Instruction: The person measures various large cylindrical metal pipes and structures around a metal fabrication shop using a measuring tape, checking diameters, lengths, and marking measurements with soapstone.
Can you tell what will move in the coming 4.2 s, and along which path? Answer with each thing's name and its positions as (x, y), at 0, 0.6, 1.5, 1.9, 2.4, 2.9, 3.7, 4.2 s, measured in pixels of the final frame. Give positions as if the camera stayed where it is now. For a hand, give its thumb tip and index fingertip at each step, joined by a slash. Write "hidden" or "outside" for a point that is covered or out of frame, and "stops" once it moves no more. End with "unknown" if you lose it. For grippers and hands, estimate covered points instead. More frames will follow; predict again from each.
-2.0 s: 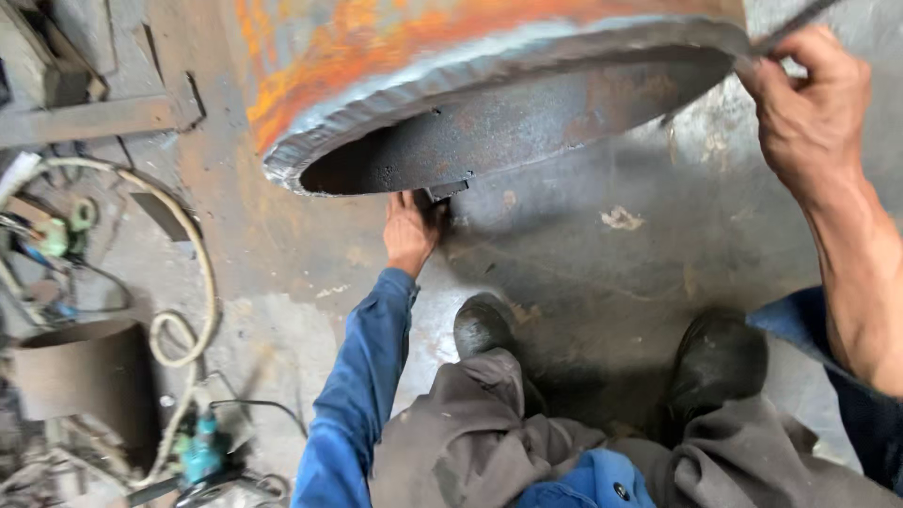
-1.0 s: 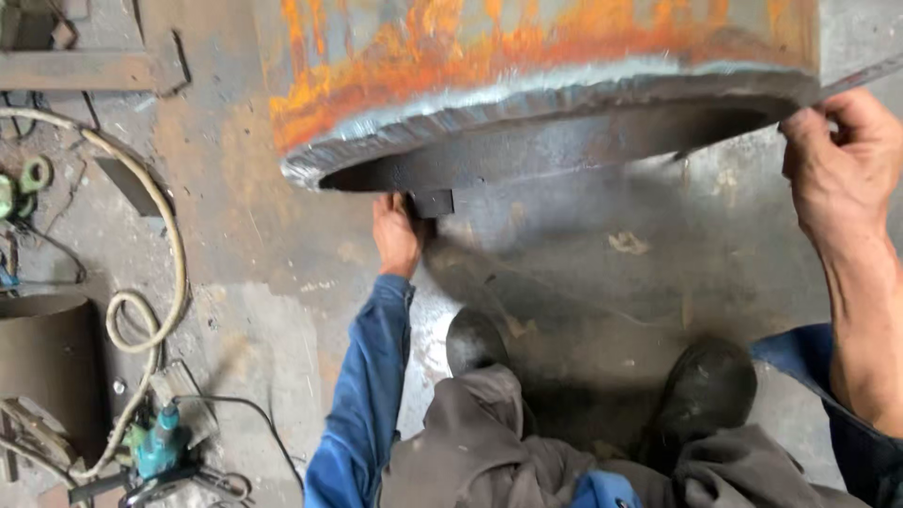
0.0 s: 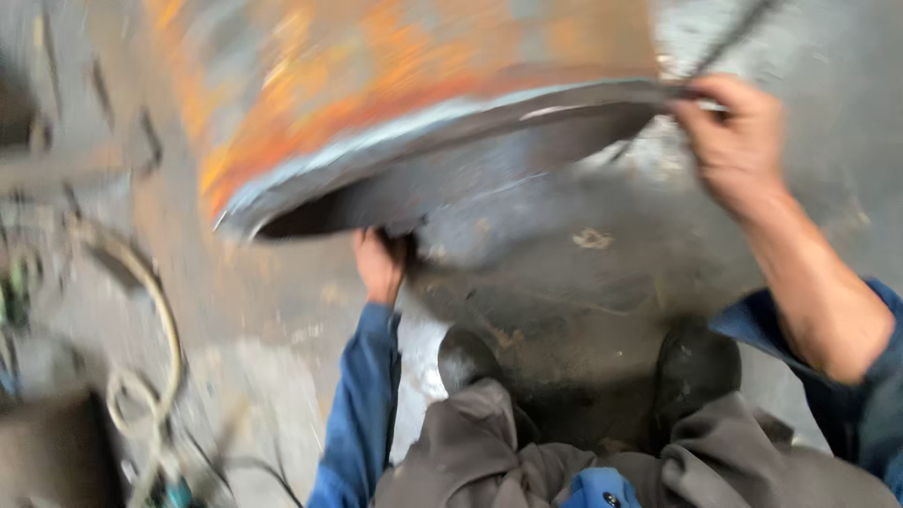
steel measuring tape: (691, 78) outside outside outside outside outside outside (742, 1)
left hand: (400, 239)/(383, 226) (539, 178)/(529, 139) outside outside outside outside (736, 10)/(718, 7) (754, 5)/(738, 8)
right hand: (676, 107)/(675, 107) (652, 108)/(648, 97) (652, 105)/(644, 94) (648, 118)/(640, 107) (664, 180)/(660, 171) (673, 190)/(667, 184) (667, 228)/(670, 240) (682, 222)/(682, 228)

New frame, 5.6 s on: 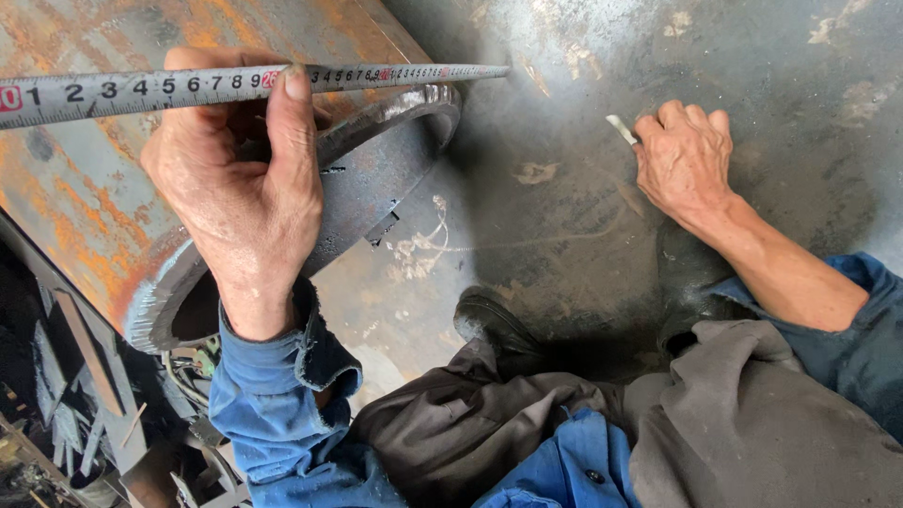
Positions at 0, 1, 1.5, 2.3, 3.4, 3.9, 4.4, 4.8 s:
steel measuring tape: (261, 82) (296, 71) (297, 70) (311, 63) (313, 65) (311, 70) (315, 62) (310, 71)
white soapstone marker: (622, 130) (607, 127) (602, 125) (592, 129) stops
left hand: (286, 81)/(280, 91) (290, 67)/(263, 59) (292, 68)/(266, 67) (291, 58)/(265, 69) (294, 64)/(266, 70) (292, 70)/(265, 71) (296, 56)/(269, 70) (286, 66)/(260, 82)
right hand: (636, 148)/(644, 138) (620, 143)/(607, 120) (610, 140)/(601, 116) (598, 142)/(589, 119) stops

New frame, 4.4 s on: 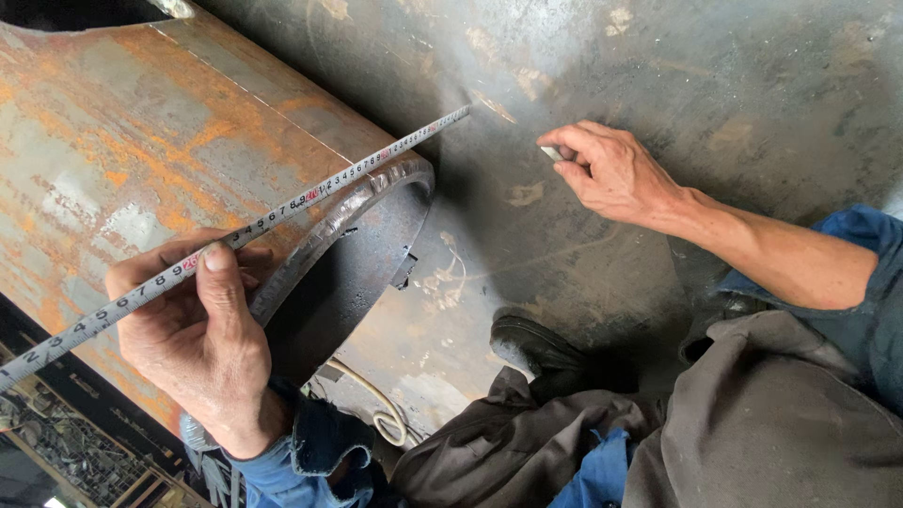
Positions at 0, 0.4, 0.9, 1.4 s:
steel measuring tape: (237, 237) (238, 243) (240, 241) (231, 290)
white soapstone marker: (552, 152) (552, 153) (548, 157) (538, 169)
left hand: (217, 245)/(203, 258) (213, 253)/(201, 266) (212, 249)/(193, 263) (192, 310)/(178, 315)
right hand: (561, 167)/(545, 144) (562, 166)/(544, 144) (559, 170)/(542, 146) (549, 185)/(531, 164)

